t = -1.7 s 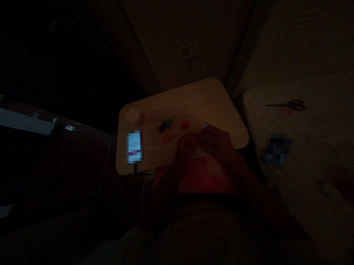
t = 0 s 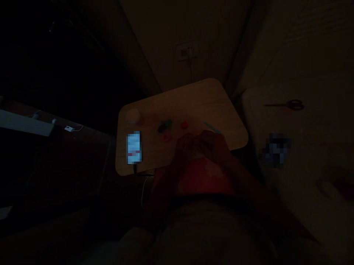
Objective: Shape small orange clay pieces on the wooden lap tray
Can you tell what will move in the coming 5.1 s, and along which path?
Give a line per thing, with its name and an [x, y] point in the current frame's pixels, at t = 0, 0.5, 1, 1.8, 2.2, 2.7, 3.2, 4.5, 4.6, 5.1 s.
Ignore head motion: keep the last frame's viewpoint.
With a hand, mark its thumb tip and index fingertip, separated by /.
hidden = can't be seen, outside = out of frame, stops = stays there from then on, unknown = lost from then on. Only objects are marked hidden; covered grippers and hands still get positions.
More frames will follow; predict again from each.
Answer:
small orange clay piece: hidden [197, 138] [198, 138] [197, 138] [198, 139] [196, 138] [197, 139] [198, 146] [199, 147] [200, 144]
left hand: [194, 135]/[192, 145] [193, 134]/[192, 138] [192, 133]/[191, 136] [187, 138]/[190, 137] [187, 141]/[188, 135] [189, 140]/[190, 137] [201, 138]/[201, 138] [203, 144]/[199, 149] [204, 148]/[196, 152] [204, 150]/[204, 140]
right hand: [195, 141]/[194, 145] [202, 134]/[199, 135] [200, 136]/[202, 137] [202, 133]/[200, 139] [197, 139]/[204, 143] [200, 136]/[196, 141] [196, 139]/[197, 139] [196, 150]/[198, 147] [196, 151]/[198, 148] [199, 145]/[200, 146]

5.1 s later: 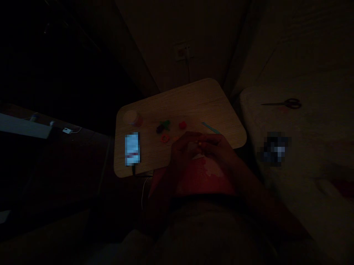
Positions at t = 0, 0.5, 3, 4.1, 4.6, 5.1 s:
small orange clay piece: [198, 144] [196, 145] hidden [189, 137] [193, 140] [194, 140]
left hand: [202, 150]/[202, 141] [201, 148]/[203, 145] [197, 163]/[215, 135] [188, 136]/[193, 139] [195, 142]/[194, 140] [195, 141]/[196, 140]

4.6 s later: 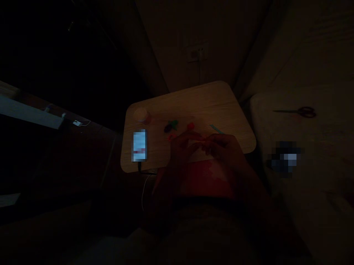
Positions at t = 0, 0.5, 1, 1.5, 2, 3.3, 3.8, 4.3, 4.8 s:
small orange clay piece: [201, 141] [203, 141] [205, 140] [204, 140] [205, 139] [203, 138] [205, 139] [205, 138] [208, 137]
left hand: [204, 143]/[202, 141] [204, 142]/[204, 142] [203, 141]/[206, 138] [203, 141]/[203, 141] [206, 143]/[207, 139] [203, 138]/[201, 139] [206, 138]/[206, 137] [208, 137]/[207, 136] [209, 135]/[208, 137]
right hand: [202, 143]/[204, 148] [205, 143]/[204, 142] [206, 140]/[203, 140] [205, 140]/[205, 141] [203, 142]/[205, 143] [203, 140]/[204, 140] [206, 138]/[207, 138] [205, 139]/[207, 137] [211, 137]/[212, 138]

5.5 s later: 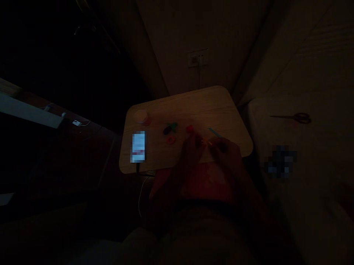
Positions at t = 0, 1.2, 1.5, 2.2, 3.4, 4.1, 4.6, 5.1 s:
left hand: [205, 144]/[202, 140] [207, 140]/[197, 134] [205, 138]/[198, 132] [204, 143]/[203, 139] [204, 139]/[199, 136] [206, 144]/[202, 138] [208, 145]/[204, 140] [207, 144]/[206, 138]
right hand: [210, 145]/[211, 145] [206, 145]/[208, 146] [207, 142]/[208, 142] [212, 139]/[212, 137] [214, 140]/[214, 141] [207, 139]/[208, 144] [206, 142]/[207, 145] [209, 139]/[209, 142]

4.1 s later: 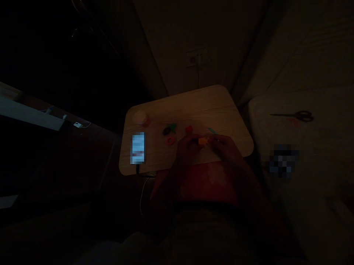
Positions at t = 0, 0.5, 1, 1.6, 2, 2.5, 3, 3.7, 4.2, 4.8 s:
left hand: [206, 144]/[202, 139] [208, 146]/[203, 140] [206, 144]/[206, 138] [202, 142]/[203, 138] [199, 142]/[200, 139] [197, 140]/[199, 139] [197, 141]/[199, 140] [196, 143]/[200, 141] [201, 143]/[202, 142] [200, 144]/[202, 141]
right hand: [207, 140]/[208, 145] [206, 142]/[207, 145] [208, 140]/[209, 142] [206, 139]/[203, 143] [205, 142]/[203, 139] [206, 141]/[203, 138] [205, 141]/[202, 139] [206, 141]/[202, 140] [206, 141]/[199, 138] [209, 142]/[203, 141]

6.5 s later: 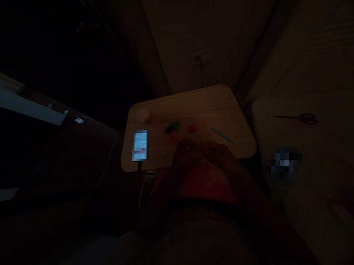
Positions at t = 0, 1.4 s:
right hand: [204, 151]/[206, 155] [206, 139]/[201, 139]

